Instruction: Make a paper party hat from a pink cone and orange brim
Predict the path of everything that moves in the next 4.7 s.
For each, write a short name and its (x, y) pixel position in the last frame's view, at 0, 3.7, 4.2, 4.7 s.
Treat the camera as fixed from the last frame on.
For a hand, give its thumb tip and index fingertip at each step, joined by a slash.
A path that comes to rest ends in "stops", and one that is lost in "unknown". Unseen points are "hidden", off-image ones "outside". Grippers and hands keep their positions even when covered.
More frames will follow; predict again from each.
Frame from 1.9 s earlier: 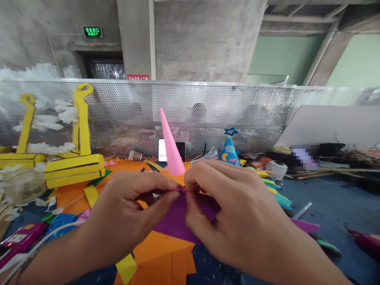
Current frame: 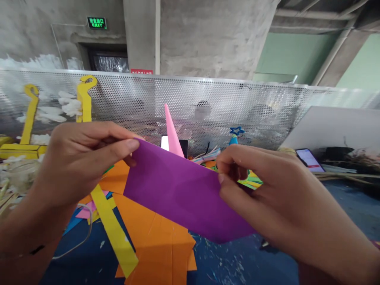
purple paper sheet: (185, 192) (175, 188) (173, 163) (168, 155)
left hand: (138, 139)/(142, 142) (148, 152)/(146, 154) (149, 144)/(153, 142) (156, 151)/(161, 150)
right hand: (226, 178)/(227, 189) (239, 156)/(237, 155) (222, 178)/(209, 168) (206, 177)/(189, 168)

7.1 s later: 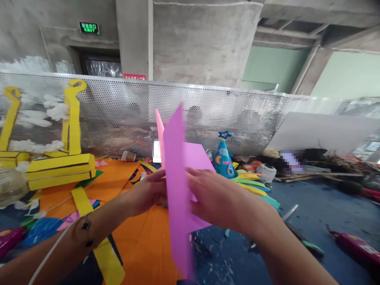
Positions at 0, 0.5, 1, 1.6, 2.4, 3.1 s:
purple paper sheet: (181, 188) (149, 201) (167, 170) (175, 180) (170, 214) (171, 213)
right hand: (175, 200)/(167, 176) (174, 200)/(173, 163) (203, 174)/(179, 145) (192, 174)/(184, 169) (178, 187)/(180, 197) (183, 180)/(185, 192)

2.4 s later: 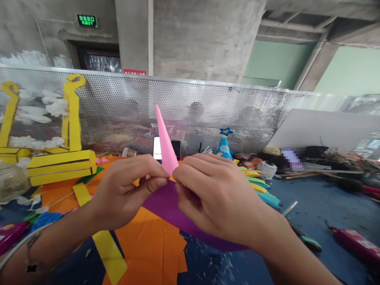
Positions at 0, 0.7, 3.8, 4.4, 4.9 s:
purple paper sheet: (172, 210) (174, 208) (170, 198) (166, 198) (164, 187)
left hand: (165, 178)/(167, 184) (140, 149)/(141, 152) (136, 186)/(139, 181) (136, 179)/(138, 177) (129, 173)/(130, 172)
right hand: (180, 182)/(182, 193) (185, 176)/(187, 188) (199, 166)/(199, 172) (201, 175)/(210, 180) (195, 171)/(198, 169)

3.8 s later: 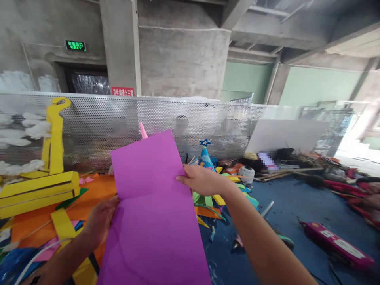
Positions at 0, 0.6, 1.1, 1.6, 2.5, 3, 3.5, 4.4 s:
purple paper sheet: (153, 212) (150, 213) (146, 201) (147, 202) (163, 198) (163, 200) (157, 213) (151, 260)
left hand: (120, 204)/(123, 199) (120, 196)/(123, 194) (112, 191)/(114, 190) (103, 183)/(105, 176) (121, 199)/(118, 189) (121, 198)/(120, 192) (116, 188)/(121, 192) (135, 205)/(134, 214)
right hand: (177, 178)/(179, 183) (180, 186)/(189, 190) (173, 183)/(176, 180) (170, 181)/(177, 180) (179, 178)/(183, 181) (178, 175)/(183, 171) (180, 165)/(177, 158) (168, 212)/(165, 205)

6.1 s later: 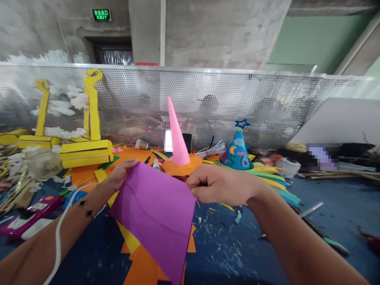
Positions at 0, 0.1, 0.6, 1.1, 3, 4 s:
purple paper sheet: (157, 215) (158, 220) (176, 220) (204, 212) (198, 260) (181, 276)
left hand: (141, 162)/(138, 164) (142, 162)/(141, 165) (146, 165)/(150, 169) (150, 194)/(154, 192) (127, 144)/(136, 148) (178, 211)/(181, 200)
right hand: (197, 198)/(208, 196) (199, 197)/(212, 195) (214, 162)/(233, 168) (211, 134)/(214, 143) (237, 181)/(231, 191) (240, 237)/(235, 234)

